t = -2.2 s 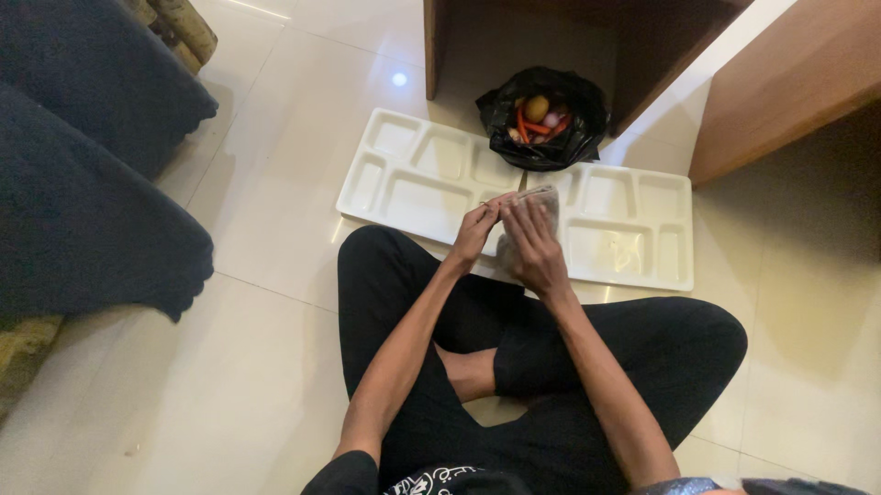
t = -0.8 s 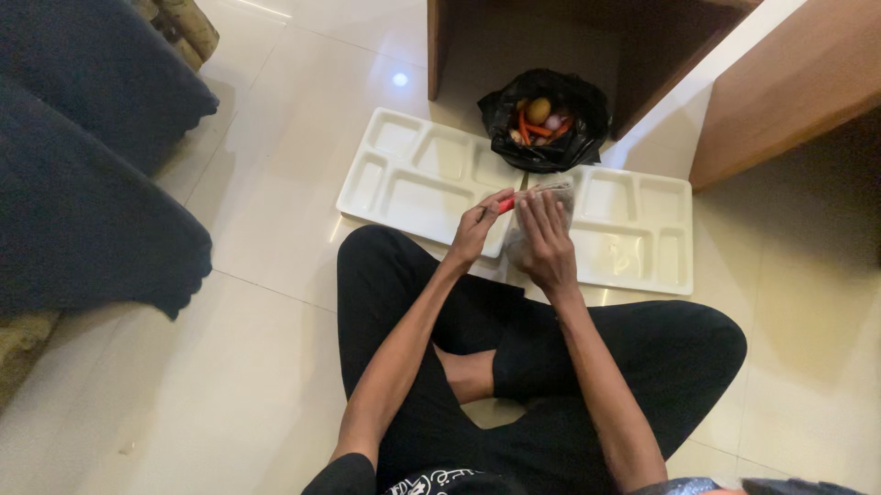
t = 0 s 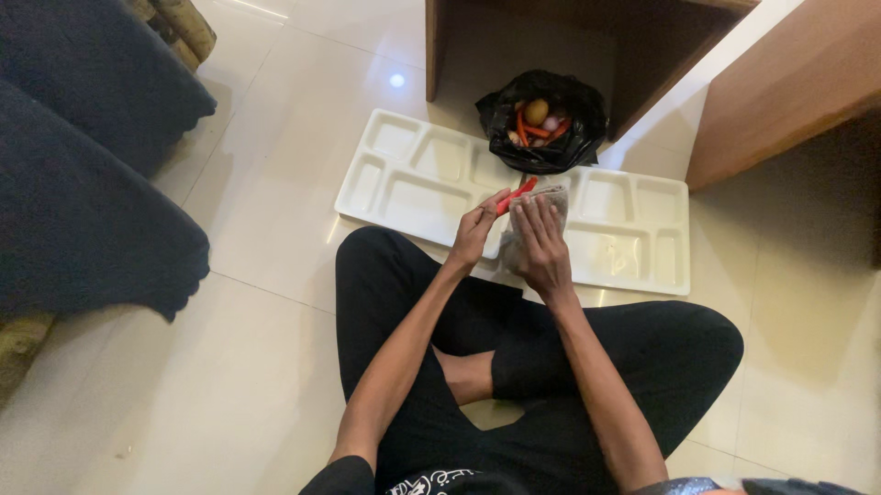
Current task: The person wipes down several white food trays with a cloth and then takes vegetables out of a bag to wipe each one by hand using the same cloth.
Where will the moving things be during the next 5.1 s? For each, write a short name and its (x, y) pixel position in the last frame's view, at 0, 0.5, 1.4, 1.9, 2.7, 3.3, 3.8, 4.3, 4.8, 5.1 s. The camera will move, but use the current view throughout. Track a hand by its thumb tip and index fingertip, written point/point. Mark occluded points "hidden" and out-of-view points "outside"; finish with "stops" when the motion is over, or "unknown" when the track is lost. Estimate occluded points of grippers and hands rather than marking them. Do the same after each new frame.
grey cloth: (537, 220) (532, 222) (525, 224) (521, 223) (544, 217) (531, 223) (559, 216) (533, 222) (523, 223) (554, 217)
right hand: (525, 238)/(523, 204) (526, 238)/(511, 205) (512, 243)/(501, 213) (512, 245)/(498, 216) (525, 236)/(524, 200) (521, 242)/(508, 211) (543, 230)/(546, 196) (520, 241)/(514, 213) (511, 246)/(501, 216) (533, 232)/(541, 195)

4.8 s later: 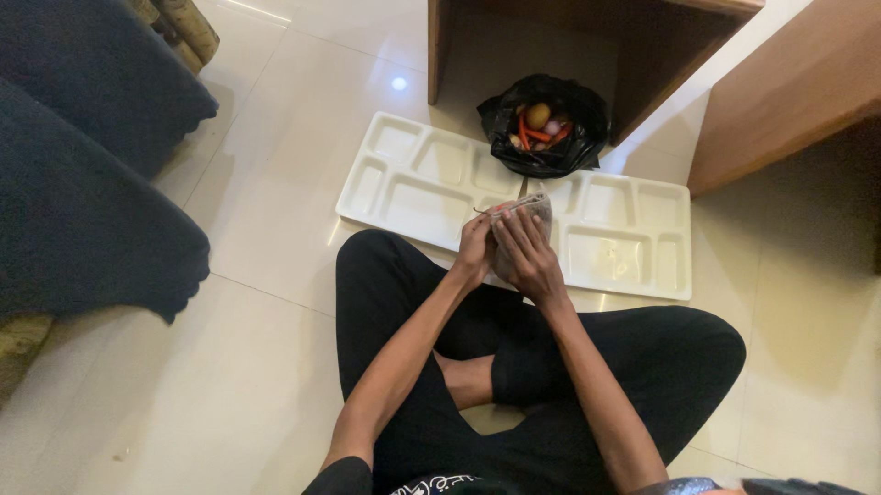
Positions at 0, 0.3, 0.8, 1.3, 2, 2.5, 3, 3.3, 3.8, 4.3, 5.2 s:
grey cloth: (523, 227) (554, 221) (546, 222) (523, 229) (522, 228) (511, 234) (530, 227) (519, 230) (510, 234) (520, 227) (516, 228)
red chili pepper: (517, 208) (517, 207) (512, 206) (499, 212) hidden hidden (499, 219) hidden hidden hidden hidden
right hand: (511, 250)/(501, 220) (533, 236)/(541, 200) (533, 237)/(532, 202) (506, 249)/(499, 221) (510, 247)/(501, 218) (496, 256)/(486, 229) (520, 243)/(511, 213) (509, 250)/(499, 219) (494, 256)/(484, 230) (510, 248)/(500, 218) (507, 251)/(496, 220)

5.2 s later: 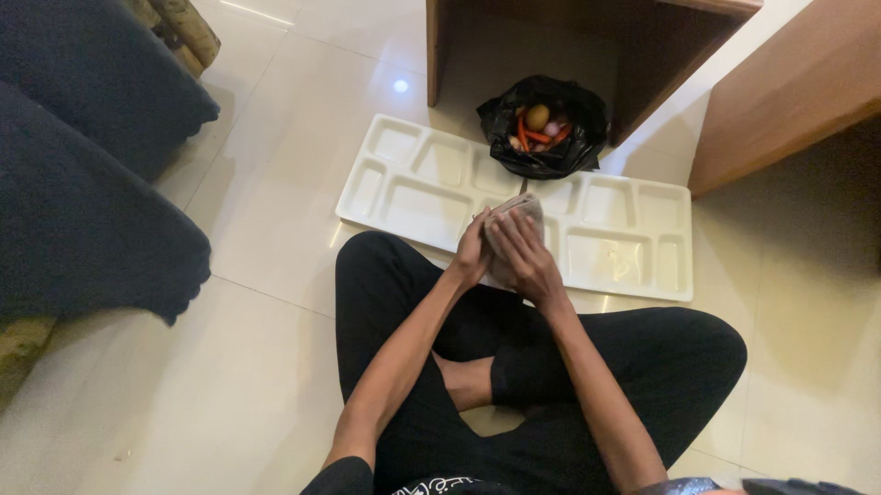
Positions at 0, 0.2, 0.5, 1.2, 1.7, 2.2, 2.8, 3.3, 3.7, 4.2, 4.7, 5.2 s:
grey cloth: (516, 230) (544, 223) (509, 236) (519, 233) (570, 222) (555, 226) (537, 227) (514, 236) (531, 228) (536, 228) (538, 227) (544, 226)
red chili pepper: hidden (507, 212) (506, 215) (504, 220) (502, 224) (478, 208) (501, 209) (505, 206) (509, 204) (508, 210) stops
left hand: (485, 212)/(511, 209) (487, 208)/(516, 203) (488, 212)/(518, 215) (487, 217)/(514, 214) (482, 214)/(514, 204) (437, 205)/(456, 189) (491, 210)/(507, 202) (483, 204)/(500, 235) (503, 215)/(511, 203) (499, 215)/(512, 209) (489, 211)/(512, 212) (492, 207)/(515, 211)
right hand: (508, 252)/(496, 221) (534, 236)/(533, 199) (502, 257)/(489, 229) (512, 253)/(500, 223) (561, 233)/(570, 195) (544, 235)/(552, 199) (523, 243)/(525, 206) (504, 255)/(495, 225) (516, 245)/(517, 211) (517, 243)/(514, 212) (522, 242)/(520, 206) (528, 240)/(527, 206)

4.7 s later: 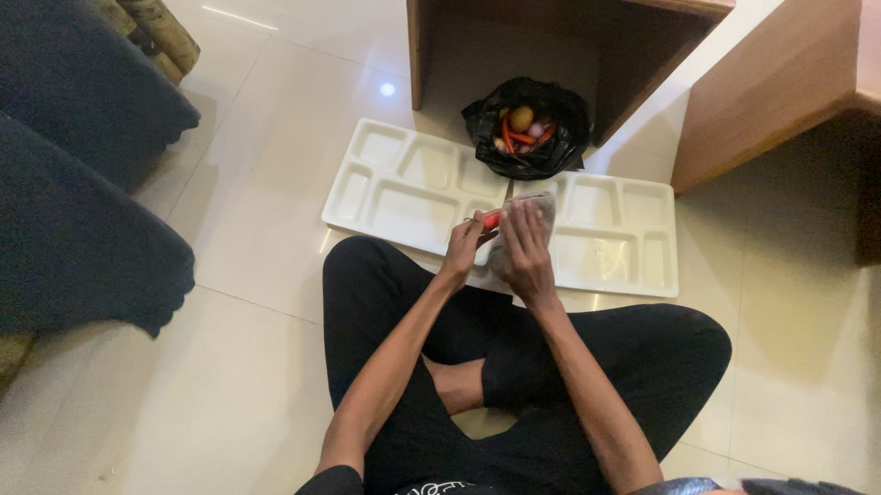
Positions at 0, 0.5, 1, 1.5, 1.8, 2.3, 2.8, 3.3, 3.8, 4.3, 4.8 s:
grey cloth: (526, 228) (532, 227) (518, 229) (504, 237) (540, 224) (526, 229) (514, 230) (558, 223) (512, 232) (510, 232) (525, 228)
right hand: (511, 243)/(507, 208) (517, 242)/(515, 208) (505, 249)/(499, 214) (501, 253)/(489, 224) (521, 240)/(525, 204) (514, 243)/(514, 209) (511, 248)/(498, 214) (543, 230)/(555, 202) (499, 248)/(493, 217) (496, 248)/(491, 217) (513, 242)/(503, 208)

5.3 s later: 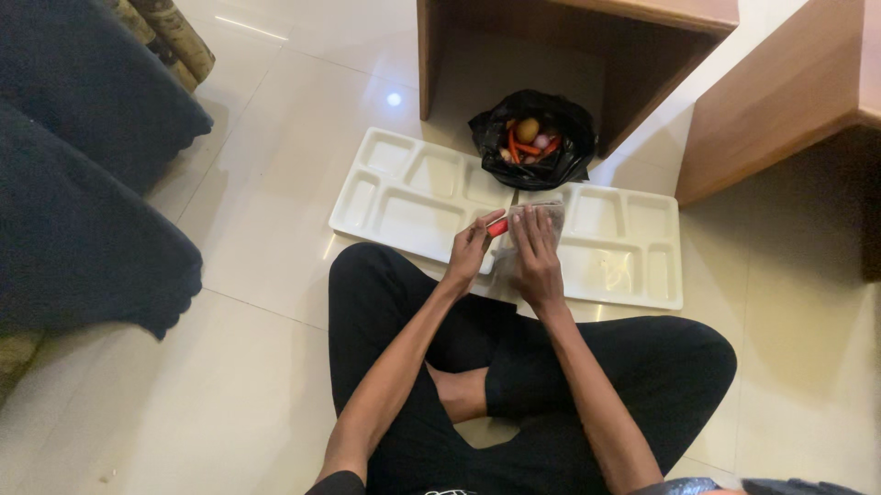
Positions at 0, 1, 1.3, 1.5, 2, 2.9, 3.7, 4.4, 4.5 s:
grey cloth: (533, 237) (511, 242) (537, 235) (521, 238) (527, 236) (536, 234) (518, 238) (512, 241) (522, 238)
right hand: (525, 249)/(516, 212) (500, 258)/(495, 229) (522, 244)/(522, 211) (509, 251)/(506, 220) (516, 252)/(510, 219) (527, 246)/(521, 211) (508, 254)/(500, 222) (502, 258)/(491, 230) (512, 253)/(502, 222)

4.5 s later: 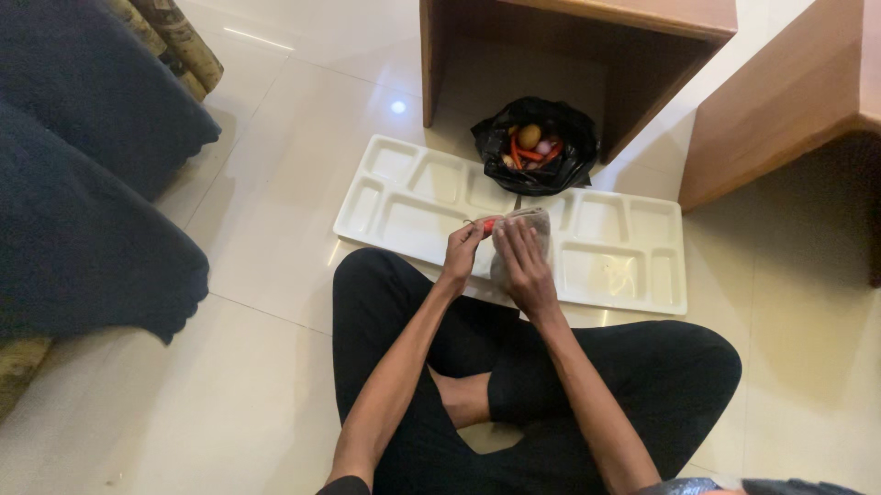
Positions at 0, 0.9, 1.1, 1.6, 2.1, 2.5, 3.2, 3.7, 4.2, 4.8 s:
grey cloth: (523, 242) (520, 242) (519, 243) (507, 245) (513, 243) (539, 238) (524, 239) (537, 238) (542, 238) (548, 238)
right hand: (514, 257)/(503, 226) (510, 259)/(502, 227) (511, 259)/(499, 228) (501, 262)/(489, 233) (509, 264)/(495, 230) (524, 247)/(521, 217) (513, 256)/(506, 224) (527, 251)/(521, 218) (534, 249)/(524, 216) (532, 248)/(532, 215)

